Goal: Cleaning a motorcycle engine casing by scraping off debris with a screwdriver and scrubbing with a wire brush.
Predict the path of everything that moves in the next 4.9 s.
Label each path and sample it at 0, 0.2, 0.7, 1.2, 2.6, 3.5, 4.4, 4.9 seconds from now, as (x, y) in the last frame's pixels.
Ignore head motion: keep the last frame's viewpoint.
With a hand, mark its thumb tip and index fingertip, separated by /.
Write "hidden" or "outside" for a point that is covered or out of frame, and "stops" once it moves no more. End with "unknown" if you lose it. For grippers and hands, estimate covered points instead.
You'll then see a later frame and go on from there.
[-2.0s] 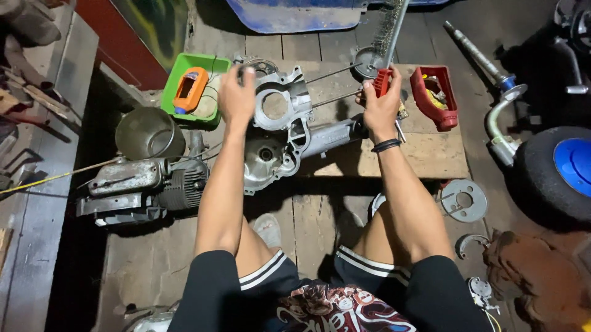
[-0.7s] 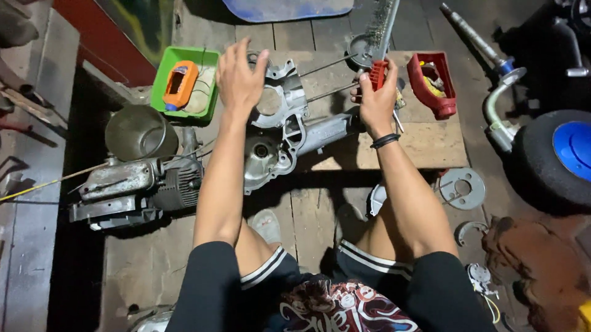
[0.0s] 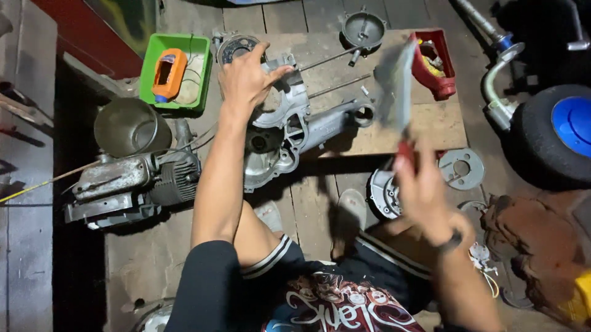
wire brush with red handle: (404, 120) (348, 179) (337, 160) (336, 166) (333, 165) (333, 151) (333, 169) (334, 145)
right hand: (398, 160)/(415, 129) (351, 215)/(355, 186) (339, 196)/(343, 163) (341, 202)/(344, 167) (339, 200)/(342, 166) (334, 188)/(341, 154) (339, 204)/(342, 167) (337, 182)/(341, 146)

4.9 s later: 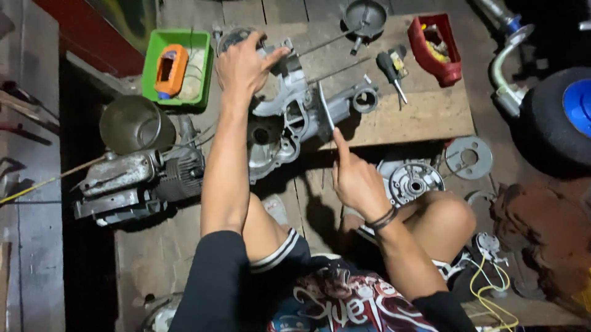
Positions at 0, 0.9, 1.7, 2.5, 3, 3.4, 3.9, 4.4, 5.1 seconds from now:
wire brush with red handle: (334, 131) (329, 150) (330, 134) (335, 152) (333, 133) (331, 139) (331, 128) (331, 147) (335, 154)
right hand: (339, 169)/(342, 132) (336, 187)/(338, 149) (337, 169)/(339, 133) (342, 183)/(343, 147) (340, 168)/(342, 132) (342, 176)/(342, 137) (341, 171)/(342, 132) (337, 183)/(339, 144) (347, 187)/(343, 147)

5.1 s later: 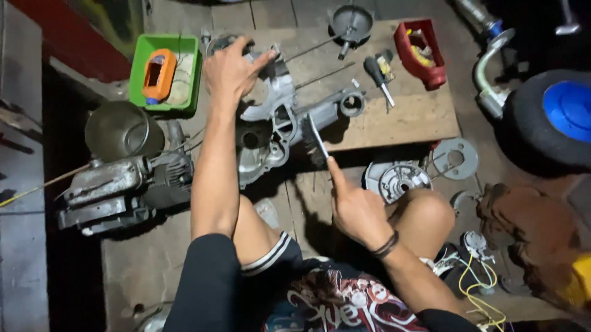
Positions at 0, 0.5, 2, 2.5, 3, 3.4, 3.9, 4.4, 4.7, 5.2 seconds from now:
wire brush with red handle: (327, 157) (322, 129) (321, 150) (333, 145) (350, 139) (323, 155) (351, 135) (331, 145) (327, 149) (340, 144)
right hand: (339, 188)/(335, 150) (329, 168)/(331, 131) (337, 178)/(335, 149) (341, 178)/(345, 146) (346, 173)/(354, 144) (336, 182)/(338, 153) (350, 171)/(353, 141) (341, 175)/(343, 145) (337, 178)/(339, 149) (344, 174)/(349, 143)

